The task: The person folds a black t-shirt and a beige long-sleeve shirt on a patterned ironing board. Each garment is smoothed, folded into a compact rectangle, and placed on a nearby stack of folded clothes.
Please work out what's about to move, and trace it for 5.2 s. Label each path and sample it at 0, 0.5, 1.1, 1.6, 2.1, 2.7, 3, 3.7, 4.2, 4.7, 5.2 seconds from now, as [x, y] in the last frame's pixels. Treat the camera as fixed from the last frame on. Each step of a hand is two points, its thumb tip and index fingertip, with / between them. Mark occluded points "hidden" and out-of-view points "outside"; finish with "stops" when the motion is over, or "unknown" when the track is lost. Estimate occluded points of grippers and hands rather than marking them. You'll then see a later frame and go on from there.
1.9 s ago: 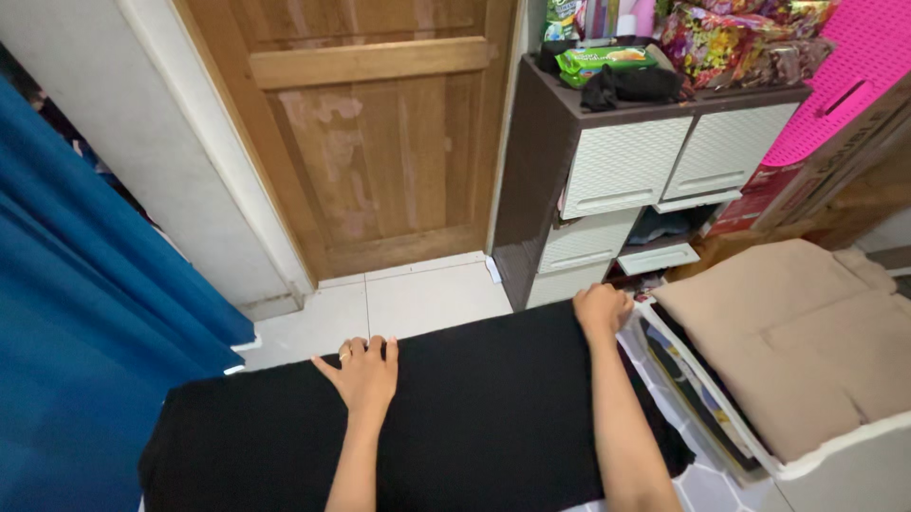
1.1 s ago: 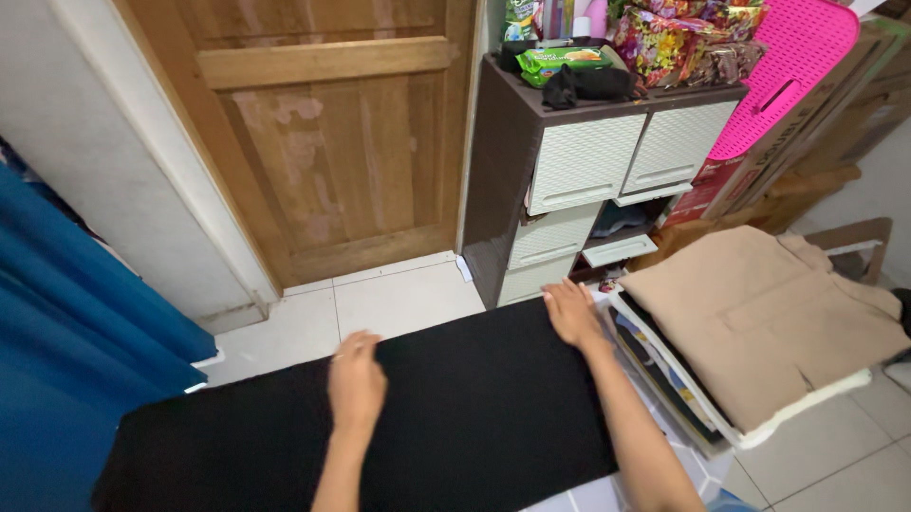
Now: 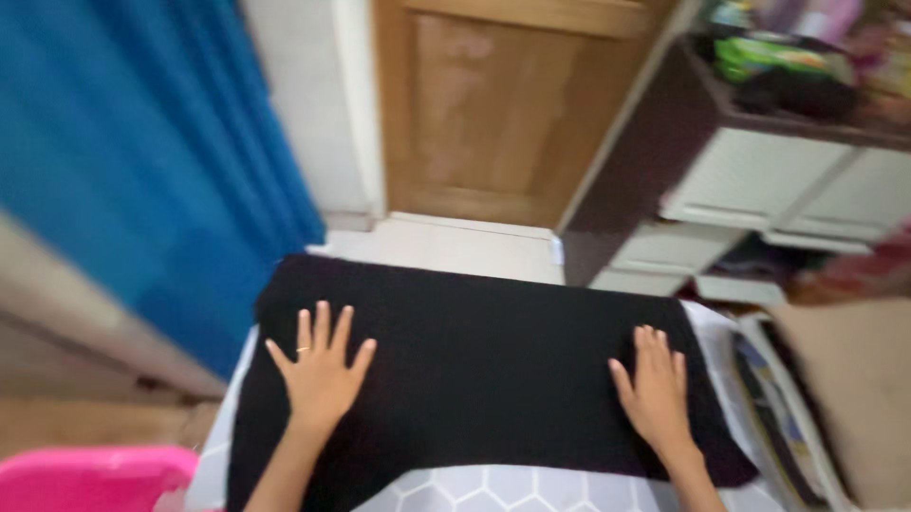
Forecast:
black t-shirt: [477, 370] [474, 387] [470, 359] [450, 354] [462, 362] [443, 380] [459, 376] [463, 379] [458, 381] [459, 391] [471, 374]
left hand: [370, 345]/[344, 303] [232, 378]/[219, 356] [289, 258]/[280, 264] [337, 273]/[335, 271] [295, 265]/[290, 267] [294, 262]/[290, 264] [305, 259]/[309, 252] [293, 384]/[264, 344] [233, 435]/[222, 424] [230, 441]/[232, 431] [197, 356]/[197, 341]
right hand: [616, 365]/[642, 330] [263, 432]/[255, 369] [273, 372]/[268, 375] [324, 342]/[319, 346] [341, 290]/[344, 264] [549, 305]/[561, 286] [641, 312]/[672, 293] [654, 383]/[689, 355] [690, 511]/[682, 458] outside [755, 430]/[750, 417]

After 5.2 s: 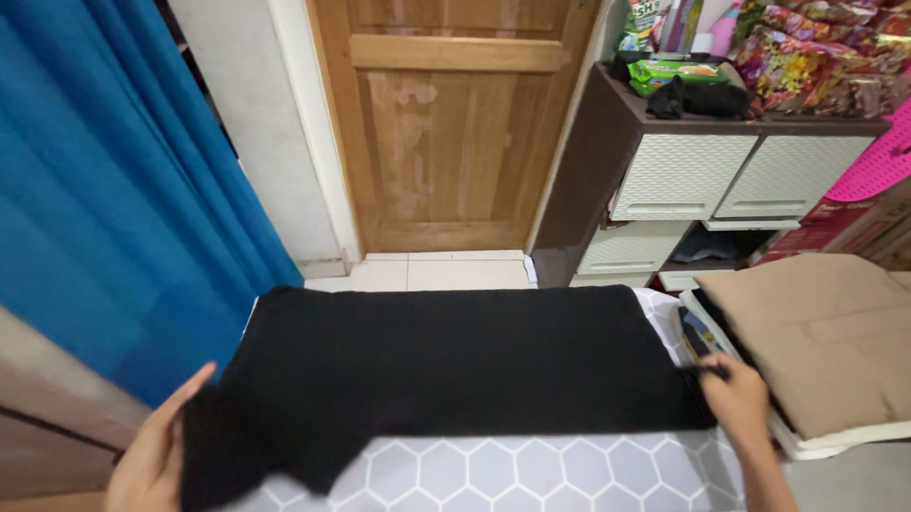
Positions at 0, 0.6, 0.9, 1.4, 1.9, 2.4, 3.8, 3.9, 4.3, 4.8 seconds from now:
black t-shirt: [455, 367] [456, 359] [452, 360] [449, 360] [446, 349] [446, 362] [464, 349] [461, 349] [433, 352] [456, 355]
left hand: [197, 390]/[196, 377] [262, 357]/[240, 358] [246, 379]/[221, 391] [239, 380]/[225, 391] [416, 377]/[417, 362] [483, 404]/[463, 344] [627, 388]/[620, 340] [628, 396]/[616, 340] [603, 392]/[582, 336] [346, 443]/[326, 408]
right hand: [710, 374]/[705, 364] [653, 337]/[662, 340] [668, 352]/[677, 371] [670, 354]/[681, 372] [519, 366]/[517, 341] [576, 381]/[577, 342] [701, 398]/[710, 401] [695, 396]/[704, 398] [613, 371]/[630, 339] [452, 394]/[445, 349]

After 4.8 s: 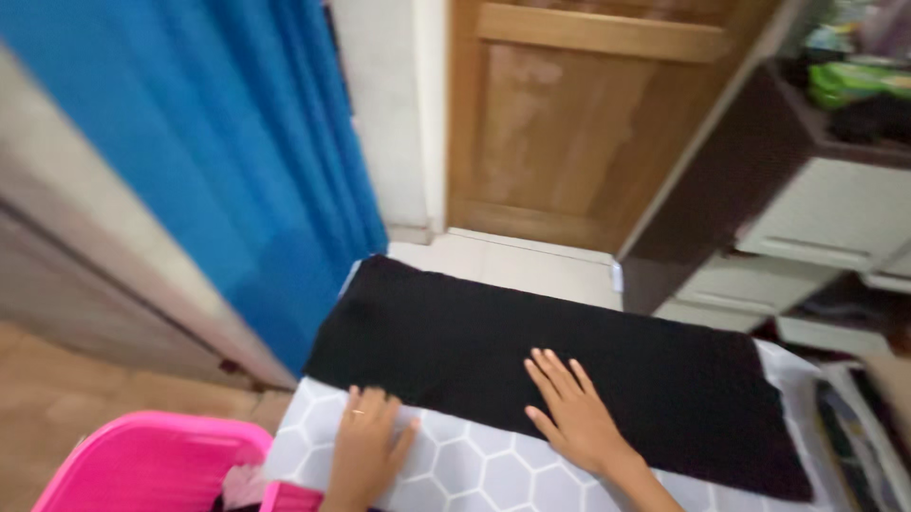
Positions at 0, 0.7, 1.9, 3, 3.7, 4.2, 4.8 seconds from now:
black t-shirt: [541, 370] [532, 376] [538, 366] [537, 356] [547, 370] [535, 370] [534, 412]
left hand: [415, 424]/[402, 384] [379, 320]/[353, 325] [366, 339]/[375, 308] [393, 350]/[360, 307] [379, 395]/[378, 343] [349, 385]/[374, 354] [286, 494]/[333, 459]
right hand: [529, 409]/[531, 360] [427, 374]/[437, 337] [451, 353]/[446, 339] [418, 385]/[437, 332] [446, 427]/[454, 360] [763, 486]/[748, 465] outside

